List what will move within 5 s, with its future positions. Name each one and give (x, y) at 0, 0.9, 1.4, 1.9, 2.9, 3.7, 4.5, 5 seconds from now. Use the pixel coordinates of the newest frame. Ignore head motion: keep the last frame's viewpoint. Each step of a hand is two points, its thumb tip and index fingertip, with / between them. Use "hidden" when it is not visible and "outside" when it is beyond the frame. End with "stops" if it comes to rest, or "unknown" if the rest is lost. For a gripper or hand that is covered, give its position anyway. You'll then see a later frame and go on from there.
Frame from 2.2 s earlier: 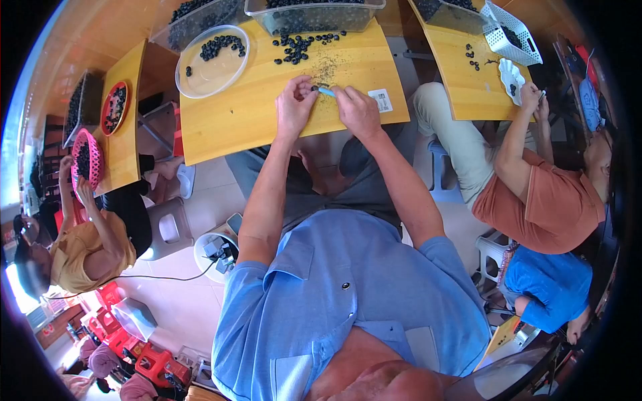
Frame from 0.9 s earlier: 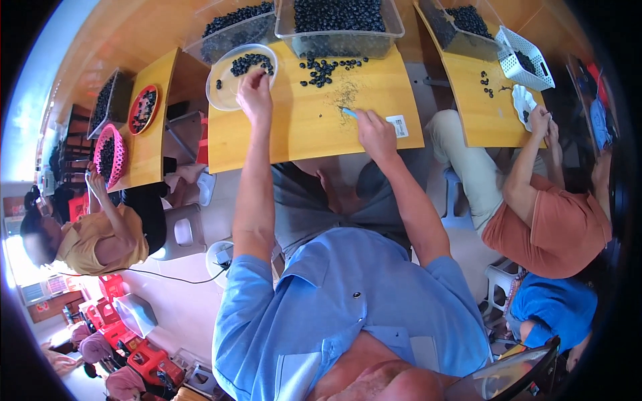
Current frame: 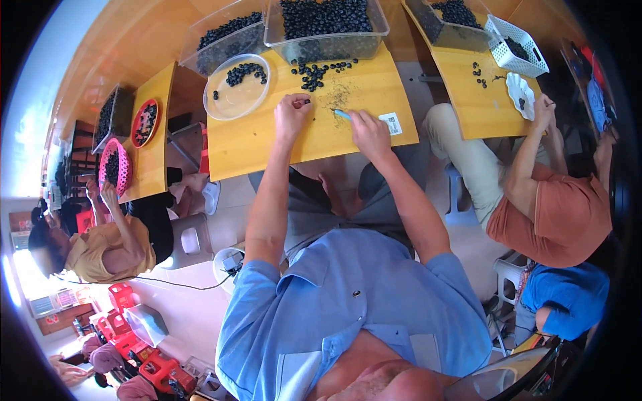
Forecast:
black bean: (307, 101) (328, 115) (328, 114) (328, 114) (325, 112) hidden hidden hidden
black bean: hidden hidden hidden hidden hidden (303, 86) (306, 114) (309, 111)
left hand: (310, 104)/(305, 97) (331, 118)/(324, 104) (330, 118)/(321, 104) (330, 117)/(322, 105) (326, 116)/(323, 109) (304, 92)/(301, 85) (313, 115)/(310, 104) (314, 112)/(311, 107)

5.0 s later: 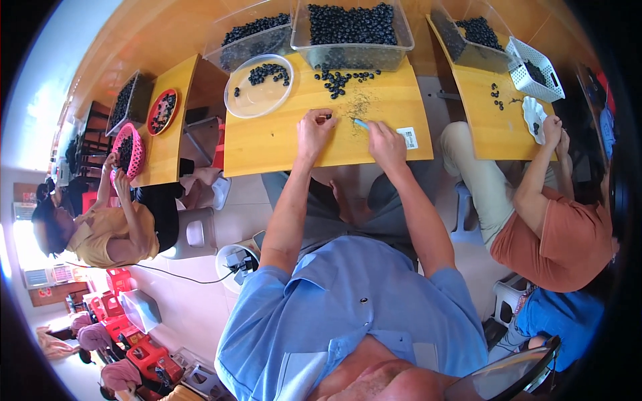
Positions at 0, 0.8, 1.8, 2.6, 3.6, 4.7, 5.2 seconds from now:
black bean: (328, 116) (342, 121) (340, 121) (251, 104) stops
black bean: hidden (331, 95) (331, 95) (330, 93) (340, 121) stops
left hand: (332, 118)/(329, 113) (346, 127)/(341, 114) (343, 126)/(339, 116) (332, 97)/(324, 91) (342, 125)/(340, 116) (346, 127)/(340, 113) (347, 127)/(340, 114)

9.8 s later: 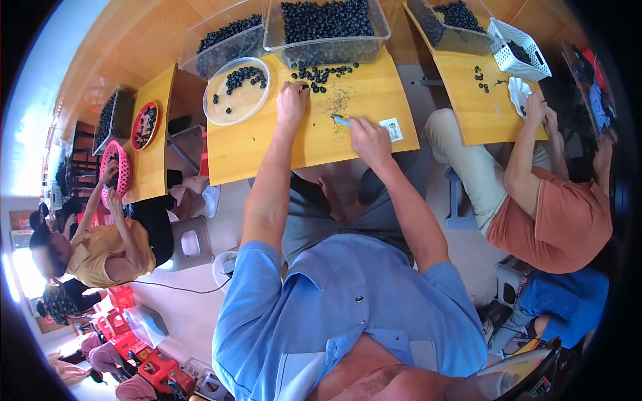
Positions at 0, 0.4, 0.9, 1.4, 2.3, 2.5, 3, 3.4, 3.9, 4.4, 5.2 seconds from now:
black bean: (305, 86) (310, 108) (324, 114) (327, 118) (329, 120) (326, 120) hidden hidden hidden hidden hidden
black bean: hidden hidden hidden hidden hidden hidden hidden hidden (308, 95) (323, 116) (331, 119)
left hand: (307, 89)/(304, 82) (314, 111)/(311, 104) (324, 118)/(321, 112) (330, 122)/(324, 111) (331, 124)/(322, 109) (329, 122)/(318, 109) (296, 108)/(294, 105) (289, 86)/(289, 77) (311, 98)/(309, 92) (327, 118)/(324, 111) (333, 122)/(327, 109)

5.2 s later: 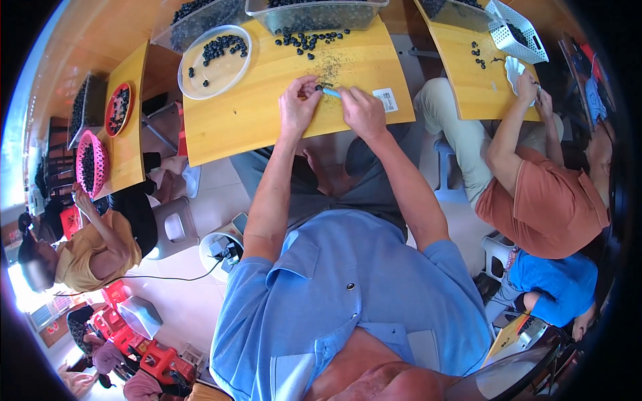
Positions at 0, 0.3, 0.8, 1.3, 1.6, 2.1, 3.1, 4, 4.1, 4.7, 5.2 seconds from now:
black bean: (311, 56) (311, 56) (311, 56) (311, 56) (311, 56) (301, 73) (311, 89) (315, 89) (315, 89) (308, 85) hidden
left hand: (320, 92)/(314, 78) (320, 92)/(311, 76) (316, 89)/(306, 77) (231, 61)/(225, 54) (301, 59)/(305, 50) (305, 75)/(296, 72) (313, 92)/(307, 86) (317, 93)/(309, 82) (317, 93)/(309, 82) (310, 90)/(305, 80) (230, 59)/(228, 47)

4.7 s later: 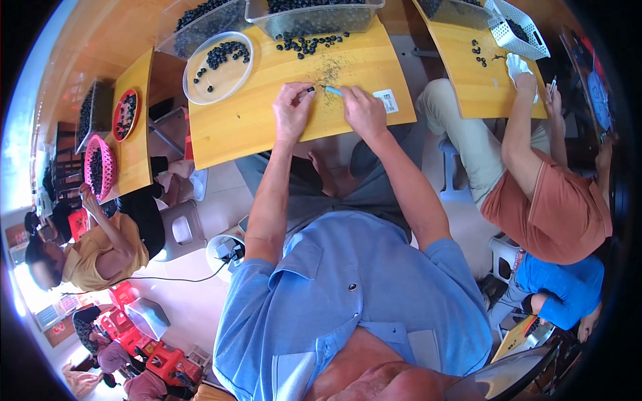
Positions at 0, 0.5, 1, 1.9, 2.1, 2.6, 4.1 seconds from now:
black bean: hidden hidden (299, 68) (317, 92) (319, 93) (320, 95) hidden
black bean: hidden hidden (293, 57) (293, 57) (293, 57) (293, 57) (290, 70)
left hand: (312, 94)/(308, 85) (234, 65)/(231, 54) (296, 73)/(299, 64) (319, 96)/(312, 87) (320, 97)/(313, 85) (321, 98)/(312, 84) (293, 72)/(293, 67)

